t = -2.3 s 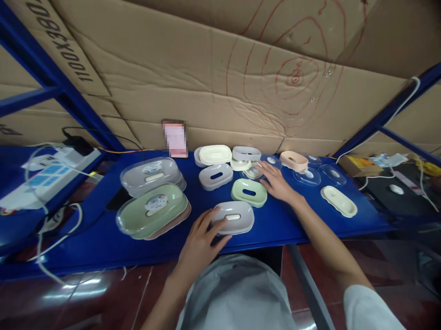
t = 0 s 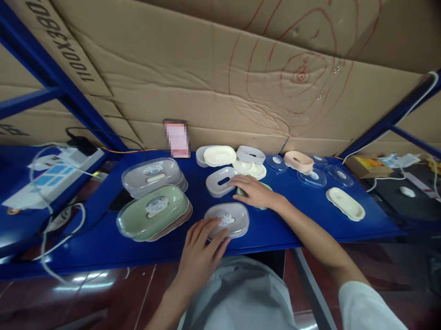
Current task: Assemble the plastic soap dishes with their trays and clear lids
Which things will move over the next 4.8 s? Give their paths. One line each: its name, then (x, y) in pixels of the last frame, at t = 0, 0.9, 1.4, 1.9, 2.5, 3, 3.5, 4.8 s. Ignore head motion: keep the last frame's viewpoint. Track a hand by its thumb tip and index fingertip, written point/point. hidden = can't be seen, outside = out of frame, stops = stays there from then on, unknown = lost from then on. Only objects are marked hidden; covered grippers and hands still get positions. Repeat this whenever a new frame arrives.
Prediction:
gray soap dish: (227, 220) (212, 181) stops
clear lid with sticker: (227, 219) (212, 179) stops
gray soap dish: (222, 182) (241, 209) (235, 210) (226, 206) (235, 206) (240, 209) (241, 216) (235, 212)
clear lid with sticker: (276, 162) (276, 162) (276, 162) (276, 162) (276, 162) (276, 162) (278, 162) (235, 209)
small green soap dish: (260, 196) (278, 191) (277, 191) (286, 193) stops
cream tray: (243, 167) (243, 167) (243, 167) (241, 171) (245, 221) (240, 210) (241, 215) hidden
left hand: (224, 237)/(228, 231) (237, 228)/(237, 223) (227, 230)/(232, 223) (219, 225)/(222, 217) (228, 225)/(234, 218) (234, 231)/(239, 222) (230, 232)/(235, 229) (227, 227)/(224, 207)
right hand: (232, 198)/(224, 187) (274, 197)/(269, 183) (281, 202)/(275, 193) (246, 180)/(247, 178) (253, 229)/(252, 208) (266, 183)/(260, 174) (275, 164)/(277, 160) (246, 227)/(236, 215)

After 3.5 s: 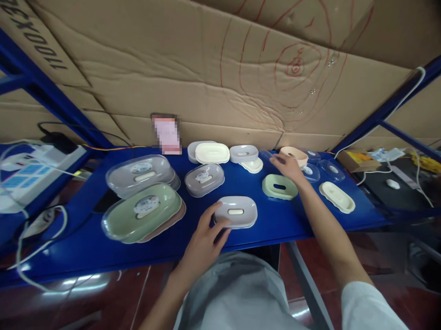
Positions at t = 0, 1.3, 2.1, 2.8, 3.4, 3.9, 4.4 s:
gray soap dish: (236, 212) (230, 209) (209, 194) (204, 196) stops
clear lid with sticker: (273, 157) (230, 205) (209, 191) (205, 193) stops
gray soap dish: (244, 153) (244, 153) (244, 153) (244, 154) (241, 210) (240, 215) (242, 214)
cream tray: (253, 165) (253, 165) (247, 171) (243, 220) (241, 228) (240, 216) (241, 214)
left hand: (225, 229)/(230, 225) (222, 223)/(218, 204) (221, 224)/(222, 204) (232, 234)/(233, 231) (232, 233)/(236, 217) (231, 233)/(234, 228) (232, 234)/(236, 227)
right hand: (270, 159)/(271, 155) (241, 223)/(230, 211) (246, 183)/(244, 175) (255, 164)/(250, 158) (255, 230)/(244, 222) (258, 233)/(244, 224) (286, 203)/(283, 191)

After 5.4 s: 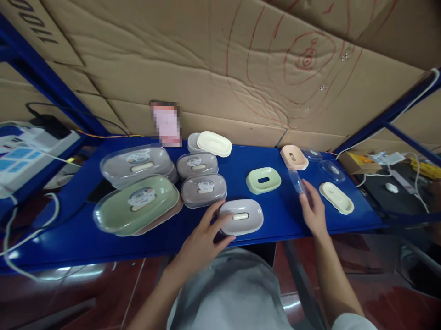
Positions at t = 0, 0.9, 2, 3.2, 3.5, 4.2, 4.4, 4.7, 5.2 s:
gray soap dish: (240, 216) (242, 220) (196, 160) stops
clear lid with sticker: (296, 182) (242, 217) (196, 156) stops
small green soap dish: (263, 180) (263, 180) (258, 182) (262, 181) (262, 181) (252, 216) (252, 203) (252, 187) (248, 203)
cream tray: (214, 144) (214, 144) (214, 144) (237, 151) (255, 159) (265, 179) (249, 184) (258, 201) (252, 203)
left hand: (229, 233)/(233, 214) (231, 235)/(229, 203) (226, 228)/(227, 229) (227, 228)/(228, 229) (228, 228)/(229, 229) (251, 239)/(246, 220) (247, 227)/(247, 208) (246, 201)/(250, 191) (242, 218)/(245, 205)
right hand: (299, 194)/(301, 180) (248, 236)/(244, 213) (248, 185)/(248, 163) (245, 161)/(244, 162) (271, 162)/(264, 162) (274, 192)/(270, 189) (280, 201)/(275, 187) (271, 205)/(269, 187) (265, 180)/(254, 173)

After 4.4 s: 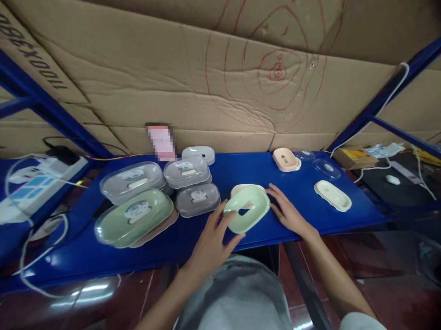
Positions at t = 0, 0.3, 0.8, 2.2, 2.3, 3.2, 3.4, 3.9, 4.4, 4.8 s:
small green soap dish: (246, 208) (247, 192) (243, 209) (242, 227) (242, 226) (242, 227) (242, 228) (245, 217) (242, 217) (240, 216)
clear lid with sticker: hidden hidden hidden (204, 159) (204, 159) (204, 159) (204, 159) (225, 167) (247, 176) (239, 213)
gray soap dish: (198, 154) (198, 154) (198, 154) (241, 211) (242, 211) (242, 210) (244, 209) (263, 161) stops
cream tray: (241, 190) (250, 205) (244, 208) hidden hidden hidden hidden (243, 216) (241, 216) hidden
left hand: (239, 232)/(238, 213) (238, 206)/(242, 196) (235, 224)/(238, 211) (233, 228)/(232, 209) (233, 228)/(233, 209) (234, 229)/(234, 214) (235, 231)/(233, 205) (236, 235)/(240, 220) (235, 234)/(237, 217) (234, 232)/(233, 206)
right hand: (273, 204)/(267, 190) (264, 209)/(260, 191) (255, 184)/(244, 178) (258, 229)/(245, 218) (257, 230)/(245, 218) (245, 230)/(238, 216) (250, 223)/(245, 213) (227, 167)/(215, 160) (255, 189)/(255, 177) (255, 232)/(240, 222)

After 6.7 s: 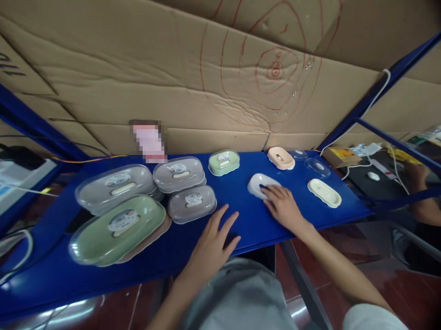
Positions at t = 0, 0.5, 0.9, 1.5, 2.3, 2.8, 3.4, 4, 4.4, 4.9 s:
gray soap dish: (263, 186) (241, 222) (238, 221) (239, 212) (241, 214) (242, 216) (242, 215) (241, 217) (242, 202) (239, 190)
clear lid with sticker: (318, 167) (318, 167) (318, 167) (318, 167) (318, 167) (317, 168) (299, 169) (244, 213) (244, 199) (240, 186)
peach soap dish: (280, 158) (274, 160) (252, 170) (252, 170) (252, 170) (252, 170) (252, 170) (252, 170) (252, 170) (271, 176)
cream tray: (290, 165) (288, 162) (285, 171) (257, 197) (241, 215) (242, 216) (241, 214) hidden hidden hidden
left hand: (235, 236)/(239, 214) (239, 242)/(246, 225) (238, 240)/(245, 224) (236, 233)/(243, 219) (233, 233)/(239, 226) (233, 232)/(238, 225) (233, 232)/(238, 225) (234, 233)/(235, 213) (233, 232)/(238, 213) (236, 230)/(244, 211)
right hand: (263, 202)/(258, 191) (277, 171)/(275, 165) (280, 177)/(278, 175) (256, 218)/(255, 196) (257, 220)/(247, 207) (299, 166)/(308, 158) (293, 173)/(304, 165) (246, 235)/(235, 217) (246, 221)/(237, 202) (276, 186)/(273, 180)

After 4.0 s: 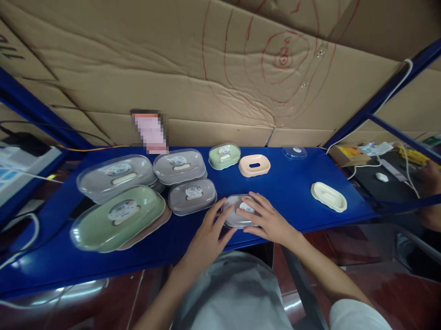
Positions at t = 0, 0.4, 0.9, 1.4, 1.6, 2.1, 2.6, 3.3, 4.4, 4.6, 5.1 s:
gray soap dish: (240, 212) (242, 196) (240, 185) (246, 171) (245, 171) (245, 171) (245, 171) (245, 171) (245, 171) (245, 171) (240, 174)
clear lid with sticker: (243, 208) (244, 194) (241, 181) (247, 168) (246, 167) (246, 167) (246, 167) (246, 167) (246, 167) (246, 167) (241, 170)
peach soap dish: (254, 165) (254, 165) (273, 172) (280, 193) (265, 194) (261, 185) (258, 199) (235, 215) (235, 218) (234, 216) (233, 213)
clear lid with sticker: (295, 152) (295, 152) (295, 152) (295, 152) (295, 152) (295, 152) (295, 152) (291, 154) (235, 215) (235, 213) (234, 209)
cream tray: (329, 196) (329, 196) (329, 196) (329, 196) (329, 196) (285, 199) (263, 219) (232, 219) hidden hidden hidden
left hand: (232, 227)/(234, 207) (232, 226)/(237, 207) (235, 224)/(244, 206) (241, 182)/(249, 168) (257, 196)/(265, 183) (264, 201)/(267, 191) (263, 226)/(263, 204) (231, 234)/(232, 226) (226, 234)/(223, 206) (226, 232)/(224, 206) (208, 170)/(207, 152)
right hand: (245, 230)/(235, 211) (246, 216)/(237, 197) (278, 183)/(276, 176) (284, 207)/(284, 197) (288, 205)/(284, 189) (281, 212)/(278, 197) (271, 215)/(267, 202) (286, 154)/(289, 148) (236, 239)/(225, 223) (246, 228)/(234, 203) (239, 183)/(238, 162)

